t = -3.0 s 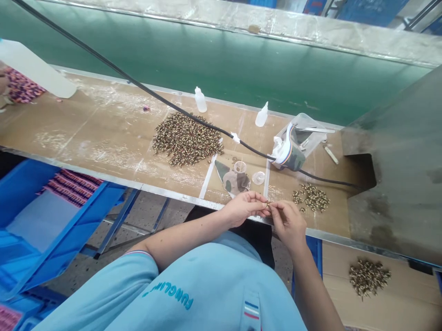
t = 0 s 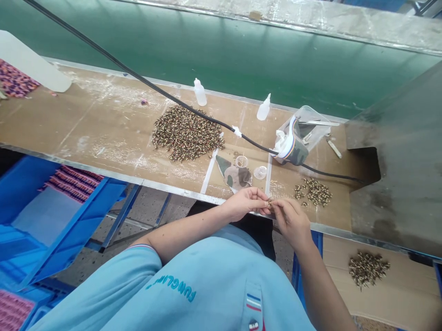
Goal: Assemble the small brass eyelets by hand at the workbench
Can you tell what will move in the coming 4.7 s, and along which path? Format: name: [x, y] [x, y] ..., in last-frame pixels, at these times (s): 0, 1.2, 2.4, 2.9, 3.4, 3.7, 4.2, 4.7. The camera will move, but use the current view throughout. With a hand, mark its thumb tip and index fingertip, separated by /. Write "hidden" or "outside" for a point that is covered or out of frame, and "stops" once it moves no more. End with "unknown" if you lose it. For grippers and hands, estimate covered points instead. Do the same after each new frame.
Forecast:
small brass eyelet: [269, 200] [269, 204] [267, 207] stops
left hand: [274, 204]/[266, 200] [273, 205]/[266, 202] [260, 213]/[267, 214] [267, 210]/[266, 210] [270, 213]/[262, 207] [268, 214]/[259, 208] stops
right hand: [274, 206]/[270, 206] [275, 207]/[271, 207] [274, 211]/[268, 209] [274, 211]/[269, 209] [273, 217]/[267, 208] [267, 220]/[261, 212] [270, 212]/[267, 209] [270, 210]/[268, 211]

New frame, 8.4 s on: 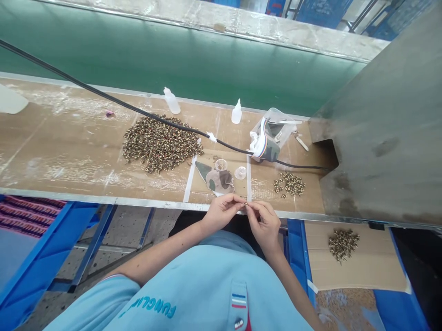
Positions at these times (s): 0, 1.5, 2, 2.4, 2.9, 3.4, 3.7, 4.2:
small brass eyelet: [246, 203] [241, 204] [242, 203] [242, 203] [242, 203] [238, 200] [237, 198] [222, 183]
thin applicator pin: hidden hidden hidden [246, 201] [251, 195] [253, 197] [249, 195] [249, 189]
left hand: [246, 205]/[245, 203] [245, 207]/[240, 199] [245, 206]/[239, 199] [245, 206]/[240, 201] [244, 206]/[239, 203] [237, 201]/[235, 200] [237, 199]/[235, 198] [222, 184]/[220, 183]
right hand: [249, 207]/[246, 206] [244, 209]/[241, 204] [245, 207]/[241, 202] [249, 204]/[246, 199] [253, 199]/[251, 195] [256, 199]/[254, 200] [254, 198]/[250, 198] [251, 190]/[250, 190]

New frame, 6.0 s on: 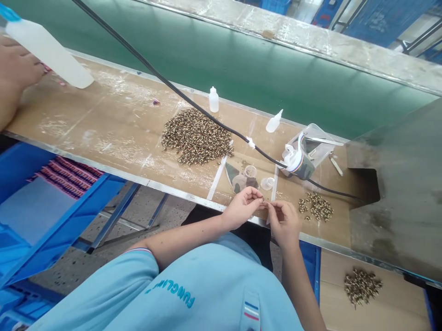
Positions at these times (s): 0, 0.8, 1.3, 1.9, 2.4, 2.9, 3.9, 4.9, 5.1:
small brass eyelet: [264, 201] [265, 202] [265, 203] [266, 202] [265, 202] [266, 205] [265, 204] [253, 196] [253, 197]
thin applicator pin: [268, 203] [267, 205] [268, 204] [268, 205] [267, 205] [268, 206] [270, 207] [272, 184] [271, 182]
left hand: [266, 198]/[260, 197] [266, 200]/[261, 199] [267, 202]/[261, 201] [268, 203]/[262, 201] [268, 203]/[262, 201] [265, 206]/[262, 203] [267, 204]/[261, 203] [255, 196]/[250, 196] [255, 197]/[251, 196]
right hand: [271, 206]/[269, 206] [268, 208]/[265, 207] [269, 208]/[265, 206] [269, 209]/[264, 206] [268, 210]/[264, 208] [268, 211]/[265, 209] [273, 208]/[271, 210] [275, 183]/[276, 186] [274, 181]/[275, 186]

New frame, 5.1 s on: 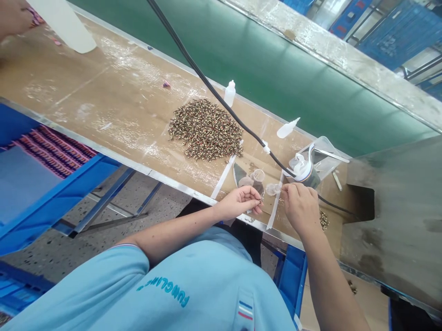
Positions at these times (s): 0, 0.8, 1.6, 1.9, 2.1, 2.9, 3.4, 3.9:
thin applicator pin: [279, 189] [277, 189] [276, 187] [282, 188] [284, 192] [280, 189] [270, 209] [267, 210]
right hand: [283, 189]/[282, 194] [281, 188]/[281, 192] [280, 187]/[280, 192] [285, 188]/[285, 192] [288, 191]/[287, 194] [284, 189]/[284, 194] [275, 210]/[274, 214] [270, 210]/[268, 214]

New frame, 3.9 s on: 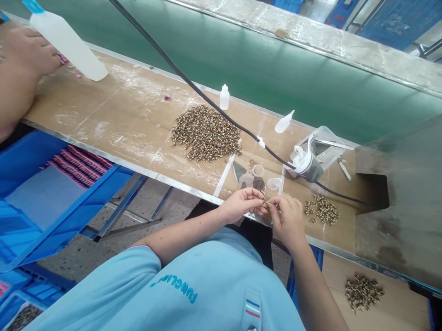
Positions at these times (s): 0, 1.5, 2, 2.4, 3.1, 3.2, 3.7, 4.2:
small brass eyelet: [265, 202] [265, 204] [266, 204] [266, 204] [268, 212] [268, 212] [268, 212] [250, 197]
left hand: [268, 202]/[262, 199] [268, 204]/[262, 200] [269, 205]/[262, 201] [269, 203]/[262, 201] [263, 213]/[266, 214] [263, 213]/[266, 214] [264, 214]/[267, 215] [250, 199]/[248, 198]
right hand: [270, 203]/[269, 207] [269, 204]/[267, 207] [269, 205]/[267, 208] [271, 208]/[269, 207] [271, 215]/[270, 215] [272, 216]/[270, 216] [273, 217]/[270, 216] [268, 209]/[267, 206]

